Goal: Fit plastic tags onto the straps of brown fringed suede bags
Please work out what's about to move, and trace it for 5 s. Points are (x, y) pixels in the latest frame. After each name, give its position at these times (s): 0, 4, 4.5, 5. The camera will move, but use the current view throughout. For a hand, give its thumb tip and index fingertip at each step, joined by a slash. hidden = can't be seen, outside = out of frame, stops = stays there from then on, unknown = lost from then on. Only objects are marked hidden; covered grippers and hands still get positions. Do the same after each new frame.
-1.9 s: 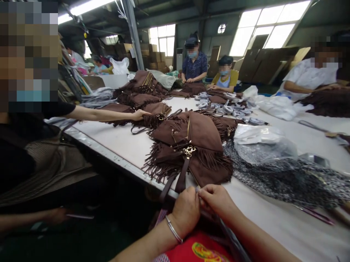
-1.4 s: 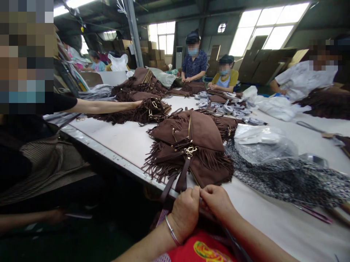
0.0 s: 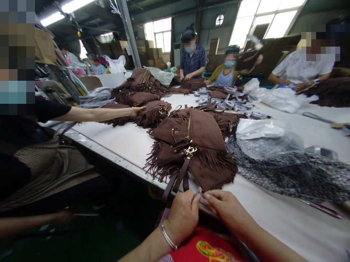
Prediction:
brown fringed suede bag: hidden (207, 106) (237, 49) (193, 142)
left hand: (199, 197)/(198, 208) (201, 77)/(197, 76) (211, 74)/(219, 51) (177, 151)/(187, 142)

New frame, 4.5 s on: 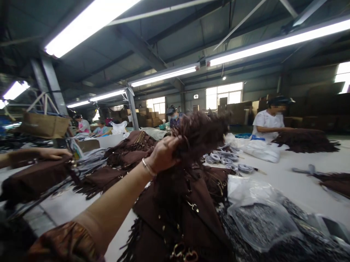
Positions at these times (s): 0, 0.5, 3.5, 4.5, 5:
brown fringed suede bag: (194, 142) (179, 225) (157, 205) (181, 207) (183, 207)
left hand: (180, 158)/(182, 143) (158, 247)/(170, 228) (170, 146)/(166, 144) outside/(210, 259) outside

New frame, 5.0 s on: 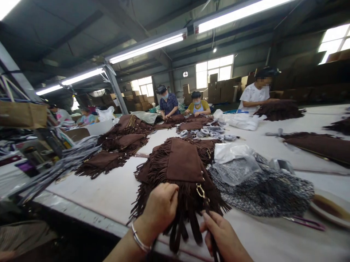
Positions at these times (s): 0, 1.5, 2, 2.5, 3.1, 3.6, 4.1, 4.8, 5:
clear plastic strap sleeve: hidden hidden hidden hidden (230, 227) (226, 236) outside outside outside
right hand: (203, 212)/(203, 222) (307, 194)/(309, 201) unknown

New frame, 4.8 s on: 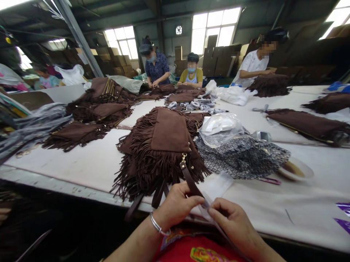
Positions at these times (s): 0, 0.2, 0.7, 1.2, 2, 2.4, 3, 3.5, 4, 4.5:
clear plastic strap sleeve: (214, 221) (209, 219) (209, 228) (218, 227) (208, 200) (204, 189) (186, 199) (177, 193) (173, 211) (176, 203)
left hand: (202, 198)/(203, 196) (199, 200)/(201, 199) (198, 196)/(198, 200) (185, 157)/(192, 167) (187, 159)/(191, 166) (185, 163)/(188, 166) (192, 184)/(193, 186) (181, 189)/(184, 193) (180, 187)/(182, 194) (180, 183)/(184, 192)
right hand: (210, 211)/(214, 220) (205, 204)/(208, 210) (203, 216)/(200, 223) (207, 205)/(210, 217) (194, 166)/(193, 177) (189, 159)/(190, 168) (196, 165)/(194, 161) (181, 185)/(182, 186) (180, 183)/(181, 187) (205, 182)/(195, 177)

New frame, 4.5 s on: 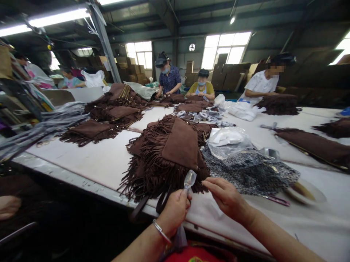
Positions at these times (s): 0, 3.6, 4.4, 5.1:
clear plastic strap sleeve: (183, 207) (185, 200) (186, 189) (186, 187)
left hand: (189, 188)/(190, 199) (187, 193)/(190, 202) (179, 198)/(182, 201) (179, 200)/(183, 201)
right hand: (213, 190)/(203, 185) (264, 200)/(264, 204) (186, 192)/(191, 203) (185, 194)/(178, 191)

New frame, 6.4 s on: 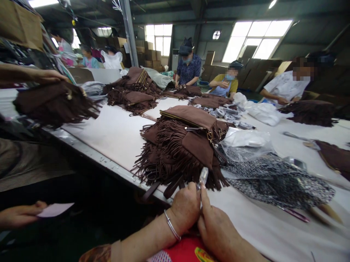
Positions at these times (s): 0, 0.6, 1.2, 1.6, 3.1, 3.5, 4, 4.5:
clear plastic strap sleeve: (201, 186) (200, 184) (201, 183) (196, 179) (194, 204) (196, 205) (200, 204) (206, 202)
left hand: (201, 191)/(199, 192) (199, 189)/(194, 182) (198, 189)/(198, 188) (193, 184)/(196, 186) (200, 185)/(199, 193) (201, 187)/(203, 195) (204, 185)/(207, 195) (206, 193)/(209, 196)
right hand: (203, 218)/(202, 188) (202, 214)/(203, 186) (202, 211)/(204, 184) (210, 203)/(206, 193) (204, 184)/(202, 192) (203, 184)/(202, 189) (204, 185)/(201, 184) (212, 185)/(209, 188)

